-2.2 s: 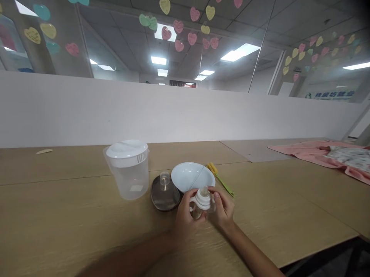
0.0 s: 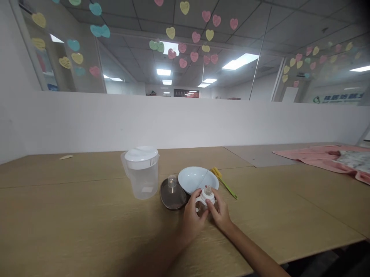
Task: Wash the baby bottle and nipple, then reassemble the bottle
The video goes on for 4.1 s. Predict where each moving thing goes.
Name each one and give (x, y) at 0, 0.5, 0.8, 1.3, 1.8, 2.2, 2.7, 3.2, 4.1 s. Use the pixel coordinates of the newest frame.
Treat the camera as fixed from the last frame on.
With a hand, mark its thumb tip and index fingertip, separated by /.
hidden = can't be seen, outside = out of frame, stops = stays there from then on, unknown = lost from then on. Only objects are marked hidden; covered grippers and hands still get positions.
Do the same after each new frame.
clear bottle cap: (172, 182) (173, 183) (173, 185) (174, 187) (175, 188) (193, 188) (208, 191) (204, 192) (204, 195)
left hand: (208, 209)/(203, 192) (173, 188)/(174, 176) (176, 194)/(178, 181) (176, 195)/(176, 190) (177, 194)/(177, 187) (196, 192)/(191, 179) (212, 201)/(206, 180) (207, 197)/(201, 182) (210, 208)/(201, 186)
right hand: (209, 200)/(208, 188) (207, 201)/(206, 191) (206, 200)/(206, 190) (207, 200)/(206, 190) (207, 201)/(206, 190) (204, 204)/(211, 185) (202, 205)/(214, 183) (201, 202)/(209, 184) (213, 197)/(209, 187)

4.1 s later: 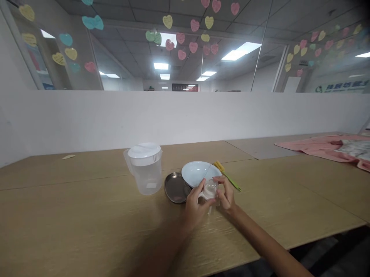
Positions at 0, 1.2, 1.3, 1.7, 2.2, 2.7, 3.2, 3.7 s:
clear bottle cap: (210, 188) (218, 173) (213, 175) (202, 176) stops
white screw ring: (209, 192) (209, 188) (209, 188) (208, 188) (207, 186) (208, 187) (208, 186) (222, 167)
clear nipple with straw: hidden (210, 183) (209, 183) (209, 183) (208, 182) (209, 182) (208, 181) (227, 164)
right hand: (217, 190)/(213, 180) (216, 174)/(217, 166) (214, 177)/(212, 170) (217, 170)/(210, 169) (201, 188)/(206, 186) (216, 184)/(210, 166) (215, 198)/(203, 183) (223, 174)/(218, 164)

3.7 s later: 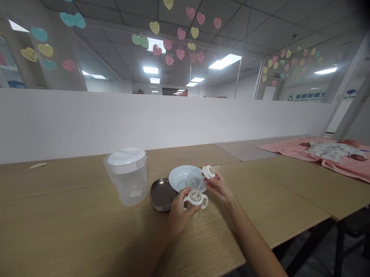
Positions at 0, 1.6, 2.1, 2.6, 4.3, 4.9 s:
white screw ring: (208, 172) hidden (207, 178) (207, 178) (212, 180) (210, 176)

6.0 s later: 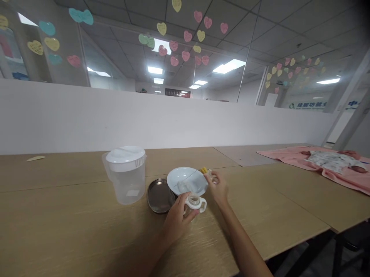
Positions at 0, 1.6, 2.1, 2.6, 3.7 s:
white screw ring: (211, 177) (200, 184) (191, 186) stops
clear nipple with straw: (209, 173) (189, 187) hidden hidden hidden
clear pitcher with white lid: (127, 175) (128, 175) (136, 172) (144, 169) (147, 166)
left hand: (196, 211)/(194, 195) (141, 185)/(109, 184) unknown
right hand: (205, 175)/(209, 174) (201, 187)/(199, 179) (199, 185)/(198, 182) (200, 185)/(198, 183) (201, 184)/(199, 179)

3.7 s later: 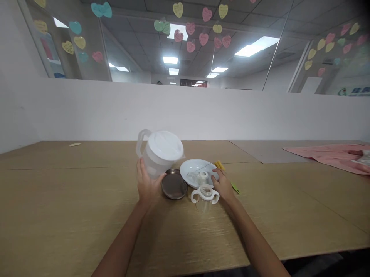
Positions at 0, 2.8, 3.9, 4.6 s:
clear pitcher with white lid: (161, 154) (142, 161) stops
yellow sponge brush with green handle: (225, 174) (241, 154) (221, 159) (224, 157)
left hand: (164, 172)/(142, 158) (194, 157)/(196, 158) unknown
right hand: (213, 176)/(212, 171) (235, 164)/(229, 163) (226, 170)/(224, 162) (227, 170)/(224, 162)

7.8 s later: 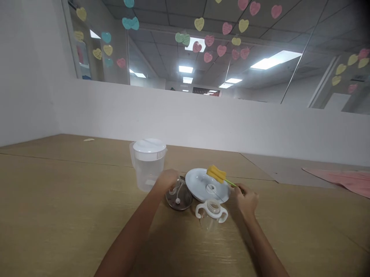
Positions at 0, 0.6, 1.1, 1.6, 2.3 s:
left hand: (171, 189)/(176, 185) (189, 179)/(188, 178) (209, 193)/(212, 188) (210, 194)/(209, 189) (216, 192)/(203, 196)

